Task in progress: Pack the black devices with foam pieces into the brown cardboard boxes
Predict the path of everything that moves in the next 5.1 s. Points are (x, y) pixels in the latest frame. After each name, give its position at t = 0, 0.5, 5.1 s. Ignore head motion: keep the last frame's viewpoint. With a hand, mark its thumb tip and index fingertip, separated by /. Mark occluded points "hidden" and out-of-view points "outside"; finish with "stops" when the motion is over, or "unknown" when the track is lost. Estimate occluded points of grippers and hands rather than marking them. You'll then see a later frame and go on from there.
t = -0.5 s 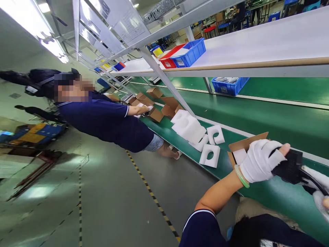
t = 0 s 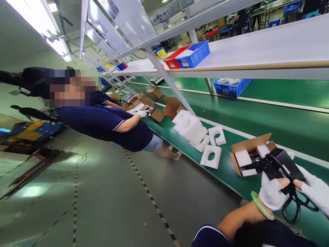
black power adapter with cable: (283, 168) (273, 165) hidden
left hand: (290, 182)/(286, 163) (260, 161)/(260, 153) (246, 164)/(247, 164)

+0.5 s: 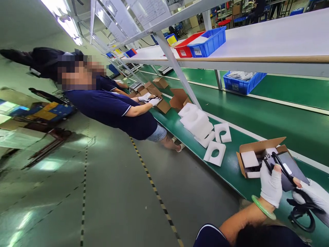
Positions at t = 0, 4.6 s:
left hand: (274, 166)/(273, 157) (253, 166)/(254, 165)

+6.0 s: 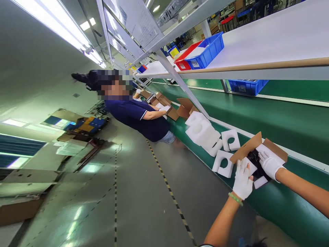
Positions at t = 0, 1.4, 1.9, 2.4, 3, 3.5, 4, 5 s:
brown cardboard box: (258, 161) (257, 160) (270, 170) (272, 179) (273, 179) (276, 180) (274, 180) (270, 168)
black power adapter with cable: (256, 163) (264, 165) (270, 172) hidden hidden hidden hidden hidden
left hand: (251, 178)/(248, 164) (270, 173)/(266, 163) (277, 186)/(279, 173) (267, 184)/(266, 179) (254, 188)/(250, 174) (261, 196)/(257, 186) (267, 202)/(267, 195) (267, 186)/(266, 180)
right hand: (262, 163)/(256, 160) (279, 164)/(274, 159) (288, 184)/(289, 170) (294, 187)/(290, 183) (296, 190)/(294, 180) unknown

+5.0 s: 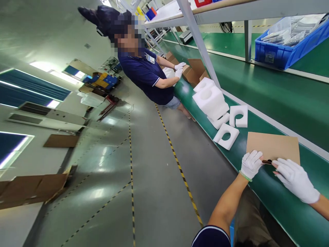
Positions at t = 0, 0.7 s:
right hand: (278, 172)/(275, 167) (274, 167)/(274, 165)

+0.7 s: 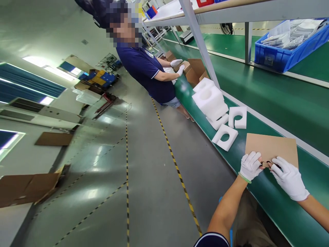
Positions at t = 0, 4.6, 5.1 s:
brown cardboard box: hidden (302, 208) (290, 194)
left hand: (265, 168)/(261, 159) (281, 177)/(267, 145) (289, 177)/(288, 148)

